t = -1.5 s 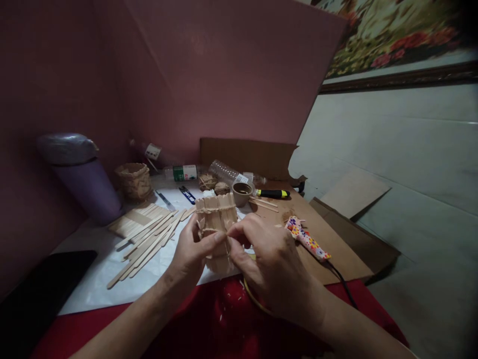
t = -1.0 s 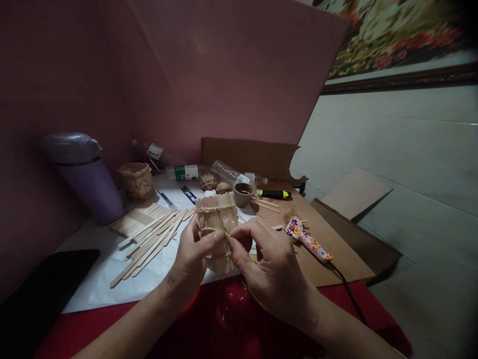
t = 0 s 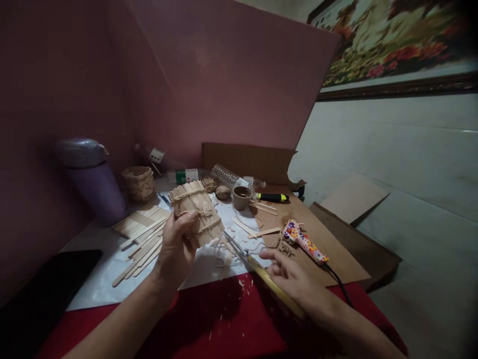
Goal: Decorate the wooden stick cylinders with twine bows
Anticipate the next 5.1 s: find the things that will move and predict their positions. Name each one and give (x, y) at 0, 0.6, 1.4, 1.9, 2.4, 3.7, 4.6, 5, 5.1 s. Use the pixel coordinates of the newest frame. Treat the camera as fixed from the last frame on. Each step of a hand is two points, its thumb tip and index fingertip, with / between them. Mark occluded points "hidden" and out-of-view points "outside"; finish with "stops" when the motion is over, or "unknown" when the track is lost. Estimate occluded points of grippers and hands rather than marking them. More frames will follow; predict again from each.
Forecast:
wooden stick cylinder with twine bow: (196, 214) (211, 224) (206, 222) (204, 219) (205, 221) (212, 228) stops
gold-handled scissors: (258, 269) (263, 269) (261, 269) (259, 281) (253, 277) (255, 273) stops
left hand: (200, 212)/(194, 208) (214, 219)/(213, 206) (213, 217)/(208, 204) (211, 216)/(200, 203) (211, 217)/(202, 205) (219, 223)/(209, 209) (223, 226)/(211, 215) stops
right hand: (265, 279)/(256, 262) (246, 302)/(264, 255) (252, 300)/(264, 251) (262, 307)/(261, 263) (252, 305)/(258, 260) (238, 313)/(256, 264) (233, 303)/(258, 262) (237, 293)/(258, 262) (238, 290)/(256, 266)

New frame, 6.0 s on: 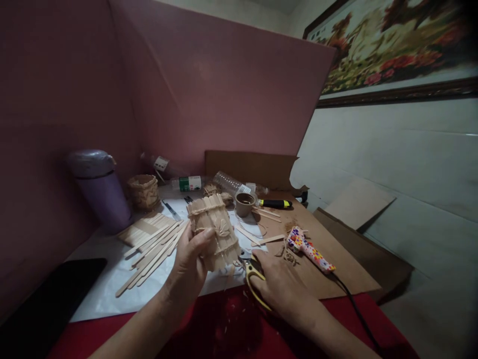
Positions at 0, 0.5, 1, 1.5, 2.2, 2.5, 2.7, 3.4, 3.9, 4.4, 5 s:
wooden stick cylinder with twine bow: (214, 232) (219, 237) (221, 239) stops
gold-handled scissors: (252, 269) (249, 289) stops
left hand: (215, 226)/(212, 211) (228, 235)/(218, 219) (230, 238)/(221, 220) (233, 238)/(223, 219) (227, 235)/(223, 218) (226, 235)/(222, 218) (225, 233)/(223, 216) (224, 234)/(221, 215) (225, 235)/(219, 214) (225, 232)/(219, 212) (228, 237)/(221, 217)
right hand: (260, 271)/(253, 263) (242, 252)/(236, 247) (236, 247)/(233, 249) (239, 247)/(236, 250) (238, 253)/(226, 241) (238, 262)/(228, 243) (240, 262)/(229, 245) (241, 264)/(229, 243) (235, 259)/(225, 242) (239, 263)/(227, 242) (234, 251)/(228, 252)

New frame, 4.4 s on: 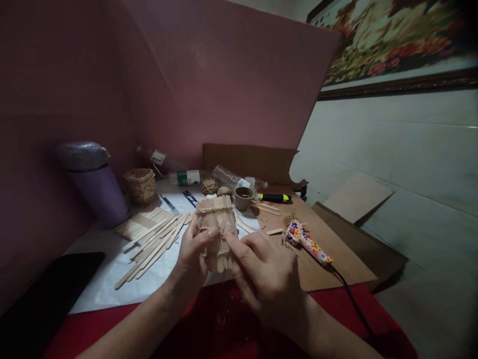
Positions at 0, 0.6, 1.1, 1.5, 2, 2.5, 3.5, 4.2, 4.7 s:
left hand: (222, 225)/(216, 205) (226, 230)/(218, 211) (213, 218)/(219, 206) (221, 222)/(225, 208) (220, 222)/(226, 211) (223, 220)/(227, 210) (230, 228)/(223, 213) (228, 226)/(217, 210) (226, 224)/(215, 211)
right hand: (236, 255)/(225, 235) (231, 244)/(225, 245) (241, 237)/(236, 240) (244, 234)/(241, 238) (245, 235)/(242, 241) (245, 236)/(240, 242) (238, 241)/(232, 241) (241, 247)/(228, 233) (235, 249)/(223, 235)

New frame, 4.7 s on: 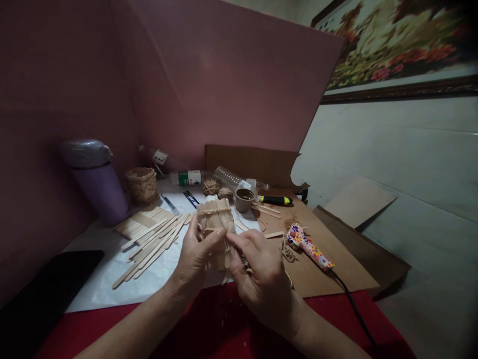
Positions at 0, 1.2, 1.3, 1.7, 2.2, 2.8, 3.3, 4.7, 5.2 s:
wooden stick cylinder with twine bow: (217, 233) (225, 220) (225, 220) (223, 220) (224, 215) (223, 225) (221, 234) (224, 234) (225, 235)
left hand: (226, 226)/(215, 212) (235, 237)/(206, 195) (237, 238)/(205, 194) (232, 233)/(205, 203) (223, 224)/(209, 207) (210, 215)/(223, 212) (226, 224)/(221, 214) (231, 231)/(224, 216) (231, 229)/(226, 213)
right hand: (235, 251)/(223, 236) (251, 224)/(242, 221) (251, 223)/(241, 221) (244, 226)/(234, 222) (243, 224)/(238, 218) (232, 238)/(233, 223) (220, 257)/(227, 234) (237, 254)/(229, 234) (237, 256)/(228, 236)

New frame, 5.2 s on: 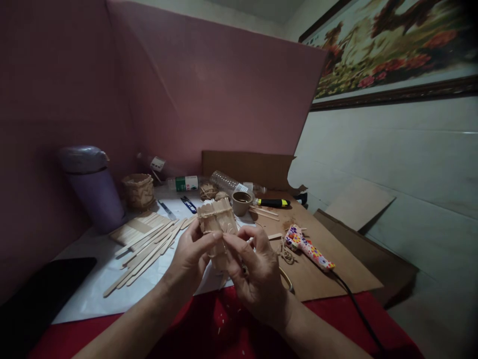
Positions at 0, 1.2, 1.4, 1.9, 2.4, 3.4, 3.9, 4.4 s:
floral hot glue gun: (305, 245) (301, 240) (300, 240) (313, 225) (288, 249) (278, 247) stops
left hand: (224, 228)/(220, 214) (223, 225)/(218, 211) (224, 227)/(217, 210) (225, 227)/(219, 211) (230, 233)/(225, 213) stops
right hand: (231, 256)/(222, 235) (300, 235)/(296, 226) (303, 244)/(297, 235) (315, 231)/(313, 225) (286, 262)/(293, 308) (272, 257)/(280, 304) (272, 261)/(284, 308) (272, 259)/(280, 304)

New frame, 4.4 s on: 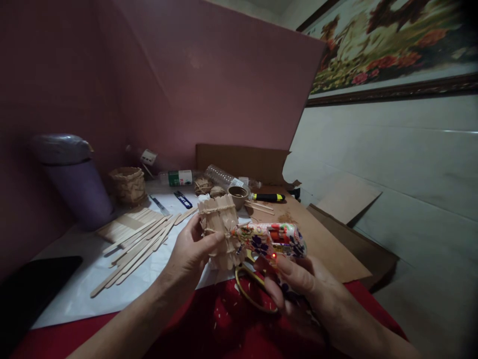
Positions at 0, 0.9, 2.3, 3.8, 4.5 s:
wooden stick cylinder with twine bow: (221, 232) (223, 233) (223, 233) (180, 203) (179, 204)
floral hot glue gun: (276, 241) (276, 240) hidden (304, 235) (304, 235)
left hand: (229, 230)/(223, 211) (231, 232)/(224, 210) (226, 228)/(222, 213) (187, 202)/(178, 190) (184, 202)/(174, 187)

